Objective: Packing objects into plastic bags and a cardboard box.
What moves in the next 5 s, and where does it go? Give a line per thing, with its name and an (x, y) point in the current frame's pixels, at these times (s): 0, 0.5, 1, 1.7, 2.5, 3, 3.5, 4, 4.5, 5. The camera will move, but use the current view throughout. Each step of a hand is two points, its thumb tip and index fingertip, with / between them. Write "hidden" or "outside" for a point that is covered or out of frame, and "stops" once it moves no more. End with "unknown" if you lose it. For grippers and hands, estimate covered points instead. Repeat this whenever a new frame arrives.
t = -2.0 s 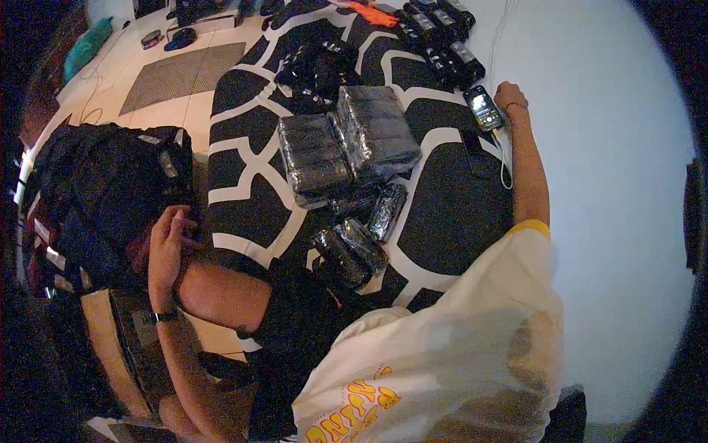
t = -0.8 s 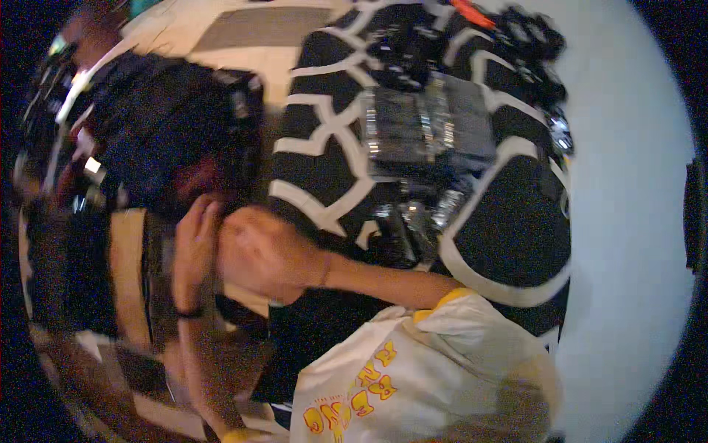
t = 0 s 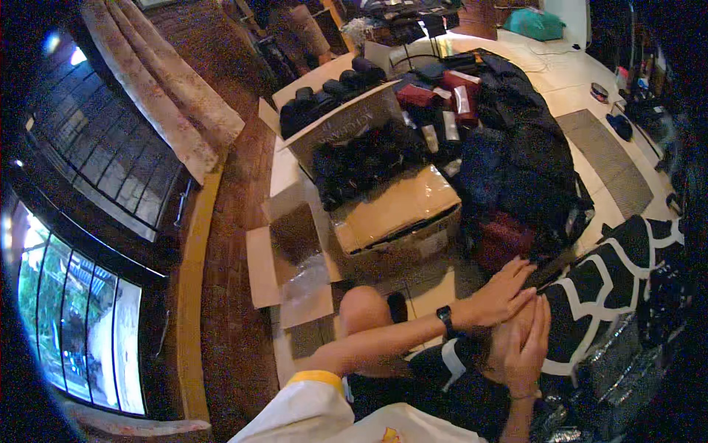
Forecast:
left hand: (532, 291)/(528, 269) (537, 304)/(531, 299) (541, 305)/(534, 298) (535, 296)/(524, 290) (476, 255)/(487, 238) (458, 222)/(450, 216) (465, 219)/(458, 212) (473, 253)/(470, 245) (472, 254)/(466, 247) (452, 285)/(457, 280)
right hand: (515, 325)/(541, 300) (527, 325)/(544, 302) (528, 323)/(547, 301) (545, 321)/(558, 304) (589, 269)/(592, 274) (586, 235)/(604, 220) (609, 233)/(602, 240) (566, 239)/(579, 231) (592, 234)/(596, 228) (543, 283)/(548, 278)

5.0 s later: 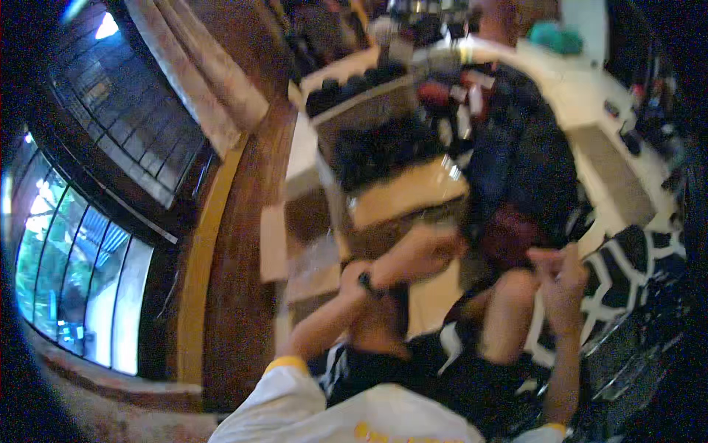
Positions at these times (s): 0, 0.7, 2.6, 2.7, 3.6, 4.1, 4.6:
black pouch: hidden hidden (525, 409) (525, 409) (525, 409) (517, 409) (566, 247)
clear plastic bag: hidden hidden (525, 409) (525, 409) (525, 409) (517, 409) (569, 247)
left hand: (455, 255)/(459, 251) (423, 223)/(428, 207) (503, 258)/(513, 243) (503, 257)/(513, 241) (499, 217)/(506, 209) (499, 170)/(505, 171) (459, 195)/(463, 185)
right hand: (540, 259)/(545, 255) (588, 253)/(606, 223) unknown

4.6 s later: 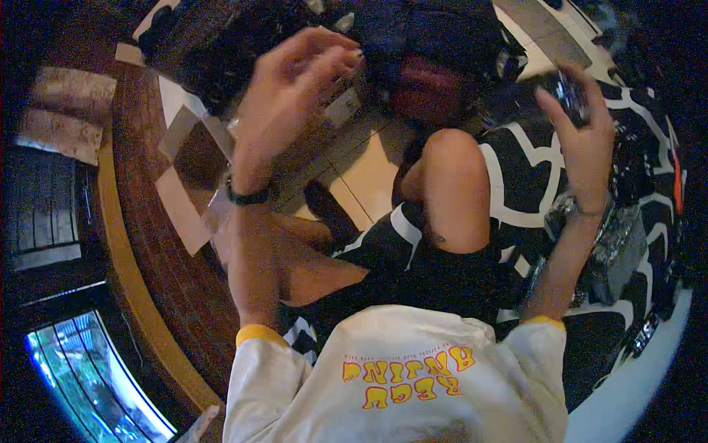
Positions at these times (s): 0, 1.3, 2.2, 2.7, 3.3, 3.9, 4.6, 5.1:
black pouch: (537, 100) (328, 50) (363, 113) (370, 120) (371, 88) (268, 57) (256, 58) (247, 44)
clear plastic bag: (542, 100) (329, 52) (366, 109) (373, 116) (385, 79) (301, 47) (284, 60) (256, 51)
left hand: (346, 55)/(349, 43) (319, 82)/(281, 42) (380, 121)/(392, 87) (387, 122)/(408, 101) (381, 97)/(355, 55) (205, 66)/(219, 52) (204, 61)/(212, 50) (206, 37)/(203, 12)
right hand: (538, 101)/(553, 72) (400, 63)/(370, 57) unknown

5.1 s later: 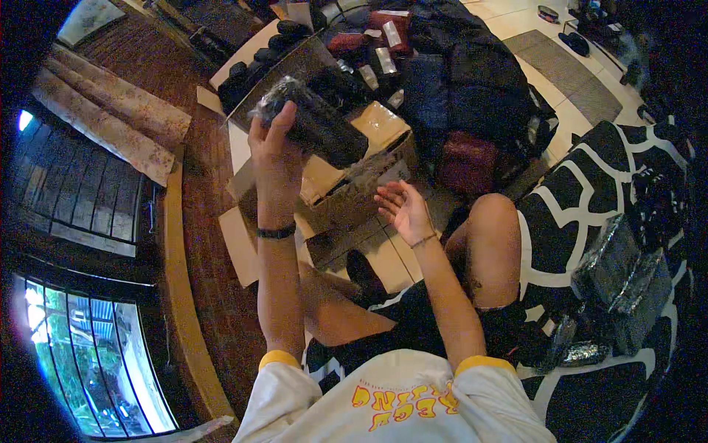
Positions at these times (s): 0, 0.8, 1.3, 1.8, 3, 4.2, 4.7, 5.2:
black pouch: (316, 124) (339, 145) (329, 170) (302, 167) (309, 170) (331, 206) (326, 207) (334, 210)
clear plastic bag: (323, 131) (336, 142) (325, 167) (287, 159) (299, 166) (319, 202) (306, 192) (311, 200)
left hand: (286, 114)/(283, 92) (308, 121)/(309, 102) (266, 123)/(274, 110) (246, 133)/(253, 113) (272, 140)/(275, 128) (254, 155)/(261, 165) (269, 152)/(265, 158) (272, 162)/(266, 166)
right hand: (403, 179)/(389, 184) (394, 189)/(371, 192) (384, 194)/(359, 197) (330, 158)/(320, 163) (382, 189)/(347, 195) (383, 201)/(349, 203) (373, 211)/(347, 203) (370, 205)/(352, 205)

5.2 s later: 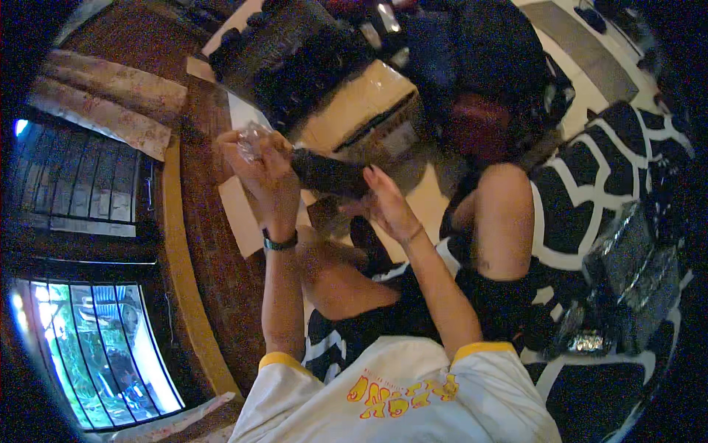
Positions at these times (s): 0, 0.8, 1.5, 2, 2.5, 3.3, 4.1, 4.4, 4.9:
black pouch: (330, 175) (295, 142) (333, 153) (345, 156) (351, 155) (404, 168) (355, 95) (350, 100) (354, 88)
clear plastic bag: (304, 165) (268, 134) (296, 138) (283, 131) (282, 123) (287, 114) (279, 179) (280, 182) (289, 184)
left hand: (256, 126)/(251, 130) (217, 115)/(217, 117) (241, 106)/(246, 111) (229, 102)/(227, 112) (208, 99)/(205, 107) (211, 104)/(217, 94) (210, 162)/(212, 158) (211, 159)/(213, 155) (218, 155)/(220, 148)
right hand: (370, 169)/(352, 169) (388, 171)/(373, 166) (379, 172)/(376, 163) (385, 170)/(373, 152) (387, 168)/(376, 154) (423, 176)/(417, 162) (348, 109)/(340, 97) (344, 99)/(341, 81) (351, 77)/(331, 86)

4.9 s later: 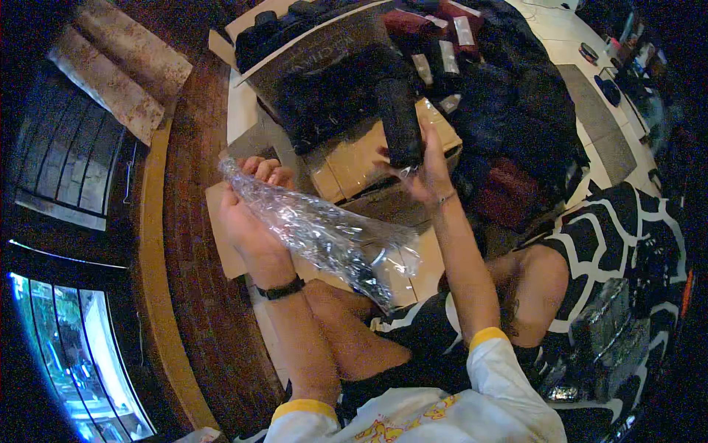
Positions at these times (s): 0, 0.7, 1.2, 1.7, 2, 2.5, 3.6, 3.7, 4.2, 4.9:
black pouch: (399, 124) (335, 80) (376, 76) stops
clear plastic bag: (326, 233) (320, 190) (365, 169) (428, 196) (449, 185) (467, 178) (471, 214) (471, 216) (429, 148) (422, 221)
left hand: (236, 173)/(242, 167) (239, 154)/(248, 154) (340, 126)/(346, 119) (431, 156)/(420, 156) (448, 167)/(437, 166) (460, 192)/(449, 181) (453, 222)/(441, 232) (454, 223)/(442, 233) (400, 138)/(418, 138) (362, 157)/(359, 140)
right hand: (419, 120)/(391, 122) (322, 90)/(333, 67) (371, 127)/(363, 121) (450, 152)/(445, 145) (485, 145)/(483, 138) (503, 141)/(499, 128) (498, 144)/(490, 149) (504, 136)/(495, 143) (459, 168)/(453, 163) (458, 218)/(457, 207)

